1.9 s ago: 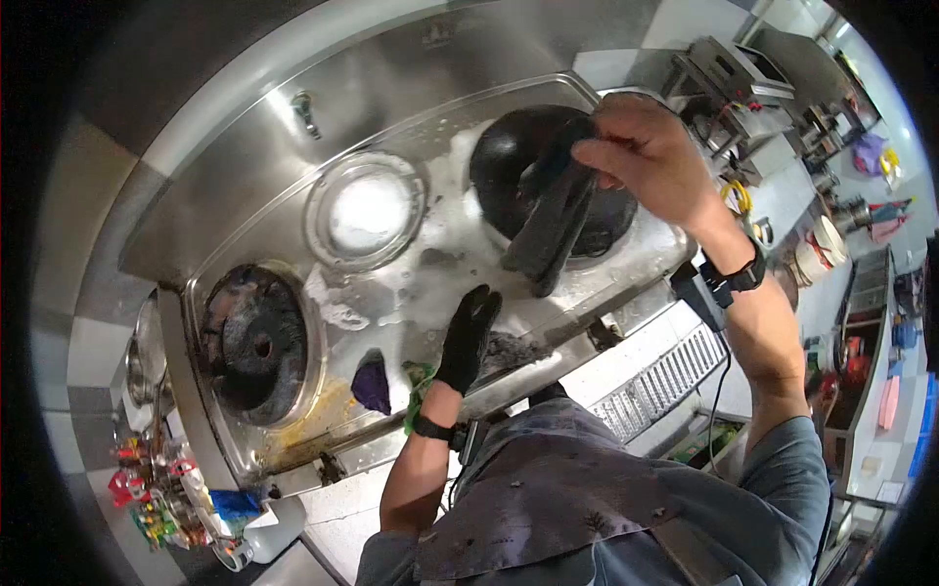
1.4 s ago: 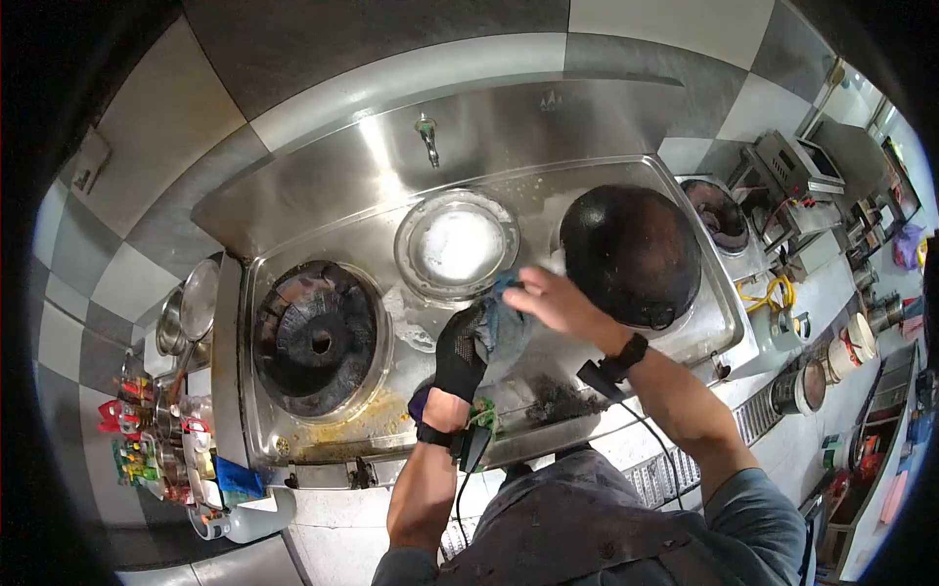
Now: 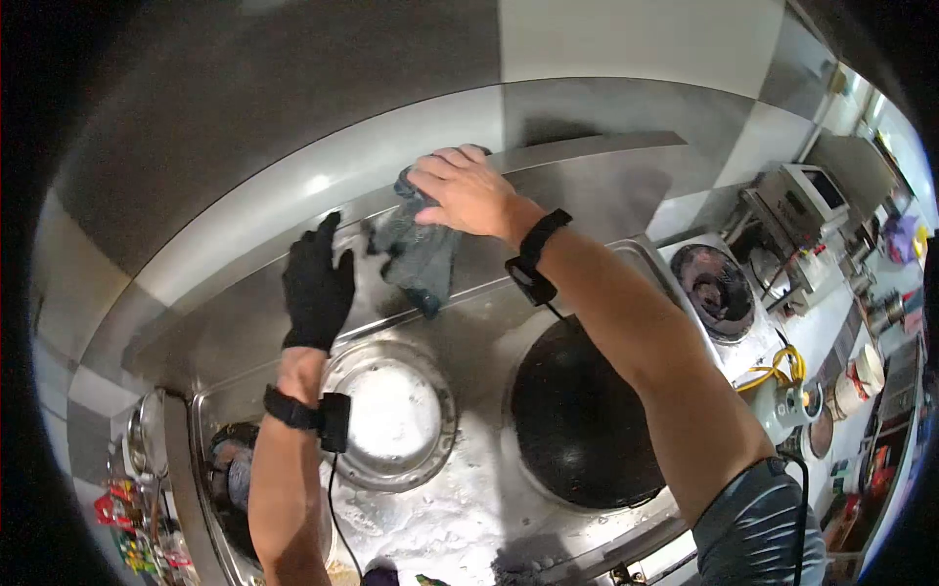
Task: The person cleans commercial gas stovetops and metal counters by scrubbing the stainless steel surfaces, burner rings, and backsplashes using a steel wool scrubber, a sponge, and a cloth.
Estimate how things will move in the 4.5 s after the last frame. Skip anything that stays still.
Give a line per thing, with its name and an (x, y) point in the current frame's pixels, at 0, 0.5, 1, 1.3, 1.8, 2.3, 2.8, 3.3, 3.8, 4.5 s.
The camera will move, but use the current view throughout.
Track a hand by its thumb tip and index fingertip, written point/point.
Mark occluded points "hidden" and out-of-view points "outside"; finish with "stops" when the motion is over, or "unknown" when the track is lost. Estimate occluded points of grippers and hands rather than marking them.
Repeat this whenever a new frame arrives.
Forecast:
gray-blue cloth: (421, 246) (628, 189) (646, 193) (581, 221) (355, 271) (184, 246) (205, 273) (213, 287) (157, 329) (121, 376)
left hand: (351, 256)/(335, 219) (375, 243)/(365, 202) (378, 247)/(365, 203) (381, 246)/(362, 201) (271, 291)/(252, 270) (172, 322)/(216, 306) (213, 275)/(207, 256) (244, 282)/(244, 273) (178, 328)/(173, 317) (133, 360)/(119, 357)
right hand: (424, 217)/(415, 173) (642, 164)/(640, 124) (649, 195)/(654, 176) (577, 231)/(582, 214) (376, 261)/(383, 228) (158, 187)/(172, 177) (293, 270)/(300, 220) (333, 277)/(322, 213) (267, 281)/(281, 234) (229, 339)/(202, 285)

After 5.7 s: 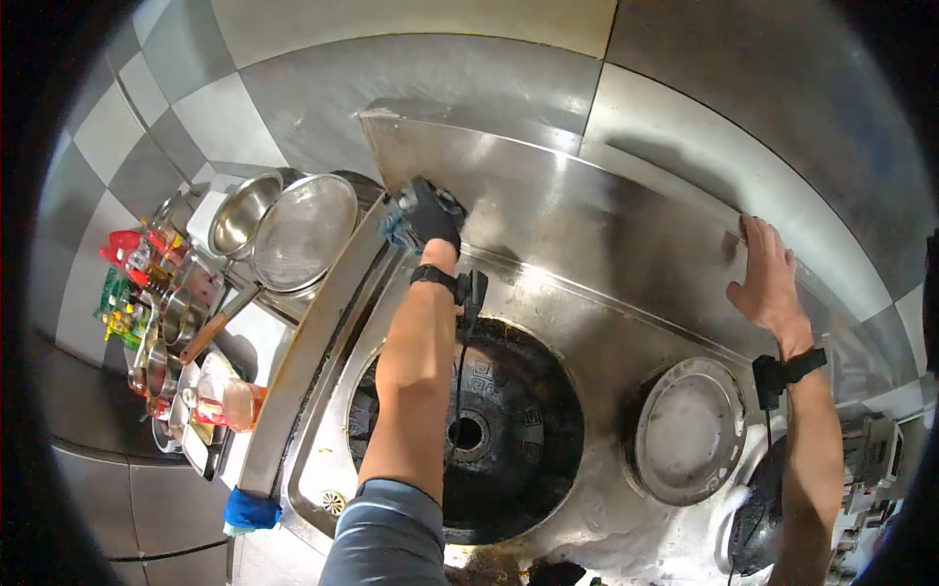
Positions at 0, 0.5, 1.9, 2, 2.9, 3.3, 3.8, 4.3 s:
gray-blue cloth: (411, 217) (456, 194) (744, 330) (743, 334) (726, 423) (674, 414) (774, 453) (863, 411)
left hand: (428, 182)/(419, 175) (474, 165)/(470, 168) (723, 284)/(746, 284) (720, 295)/(740, 293) (726, 408)/(735, 399) (686, 460)/(677, 446) (733, 481)/(738, 450) (700, 504)/(702, 477)
right hand: (737, 288)/(750, 215) (745, 287)/(753, 218) (867, 401)/(884, 362) (852, 419)/(870, 382) (741, 458)/(750, 434) (681, 462)/(676, 462) (828, 442)/(823, 429) (903, 386)/(901, 384)

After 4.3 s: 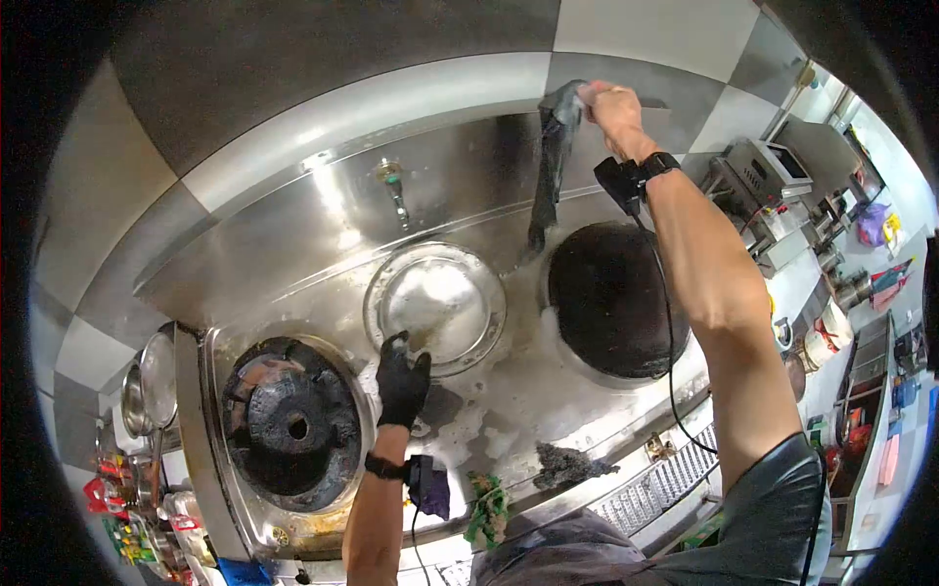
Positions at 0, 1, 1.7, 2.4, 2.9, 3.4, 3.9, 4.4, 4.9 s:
gray-blue cloth: (555, 151) (728, 179) (771, 289) (596, 369) (363, 375) (284, 279) (289, 267) (237, 287) (182, 329)
left hand: (426, 357)/(405, 336) (625, 290)/(617, 269) (741, 317)/(741, 318) (597, 382)/(591, 367) (357, 387)/(378, 377) (268, 261)/(279, 260) (281, 262)/(285, 247) (235, 291)/(239, 285) (177, 331)/(178, 321)
right hand: (579, 87)/(584, 88) (754, 144)/(748, 142) (804, 270)/(796, 266) (605, 382)/(601, 352) (365, 365)/(359, 344) (263, 247)/(280, 241) (293, 259)/(289, 247) (246, 311)/(235, 268) (173, 337)/(174, 321)

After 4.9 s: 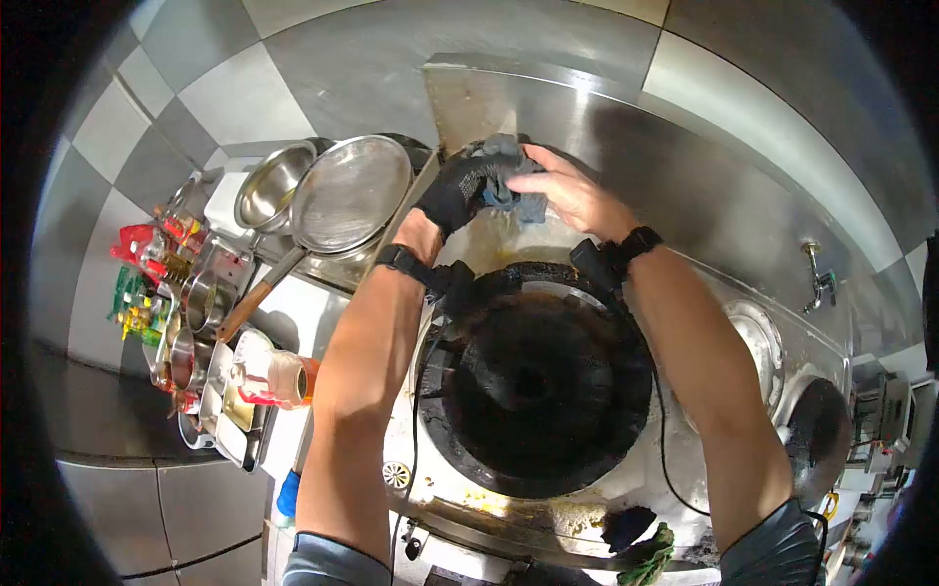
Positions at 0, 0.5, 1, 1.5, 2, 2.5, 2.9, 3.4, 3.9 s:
gray-blue cloth: (511, 179) (495, 204) (455, 222) (387, 422) (588, 494) (740, 400) (739, 381) stops
steel wool scrubber: (709, 548) (709, 548) (709, 548) (709, 548) (709, 548) (709, 548) (704, 544) (750, 469) hidden
left hand: (515, 179)/(524, 167) (471, 180)/(478, 168) (412, 208)/(437, 173) (354, 408)/(348, 390) (614, 516)/(617, 496) (678, 521)/(673, 507) (667, 553)/(675, 535) (685, 532)/(689, 524) (670, 554)/(670, 541)
right hand: (509, 182)/(506, 158) (477, 185)/(486, 182) (439, 175)/(430, 193) (347, 429)/(370, 431) (636, 526)/(625, 501) (784, 425)/(777, 416) (721, 567)/(738, 539) (764, 496)/(774, 474) (741, 381)/(742, 376)

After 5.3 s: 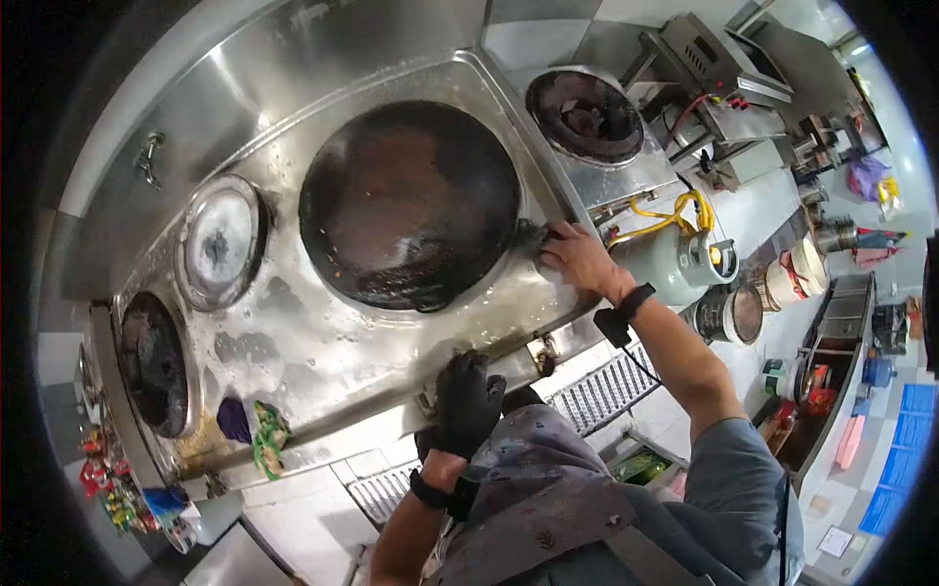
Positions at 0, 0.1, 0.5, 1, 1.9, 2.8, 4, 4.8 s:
steel wool scrubber: (530, 239) (531, 264) (542, 228) (579, 209) (573, 183) (443, 69) (465, 56) (472, 44)
left hand: (500, 380)/(482, 355) (527, 376)/(509, 356) (554, 340)/(539, 316) (583, 254)/(573, 244) (603, 253)/(583, 233) (485, 100)/(472, 94) (498, 81)/(489, 77) (499, 86)/(487, 74)
right hand: (548, 263)/(546, 252) (558, 280)/(553, 272) (557, 244)/(554, 241) (592, 245)/(572, 233) (585, 214)/(561, 203) (447, 85)/(436, 87) (474, 74)/(467, 72) (479, 62)/(476, 63)

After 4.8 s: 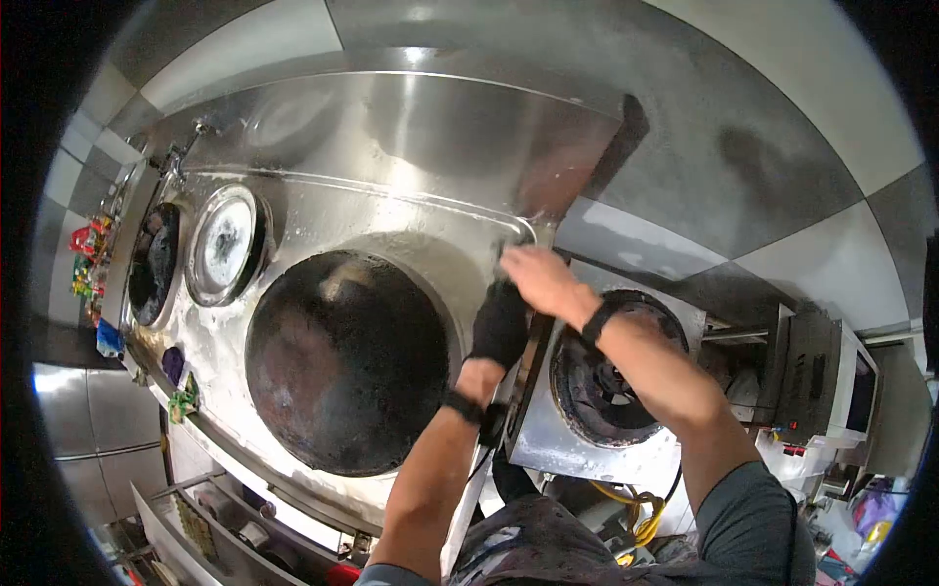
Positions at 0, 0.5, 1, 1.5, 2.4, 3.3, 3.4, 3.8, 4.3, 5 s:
steel wool scrubber: (508, 255) (498, 264) (450, 435) (349, 505) (336, 498) (270, 455) (257, 438) (272, 457) (308, 478) (427, 462)
left hand: (518, 314)/(521, 287) (519, 313)/(514, 289) (465, 486)/(458, 462) (399, 525)/(382, 506) (386, 510)/(371, 494) (308, 465)/(288, 460) (301, 459)/(279, 455) (311, 474)/(292, 466) (365, 505)/(349, 493) (493, 460)/(481, 444)
right hand: (513, 273)/(512, 270) (508, 278)/(501, 273) (466, 460)/(449, 439) (376, 519)/(348, 505) (364, 515)/(342, 501) (288, 470)/(290, 460) (275, 454)/(278, 444) (285, 470)/(290, 461) (336, 502)/(334, 489) (446, 484)/(446, 481)

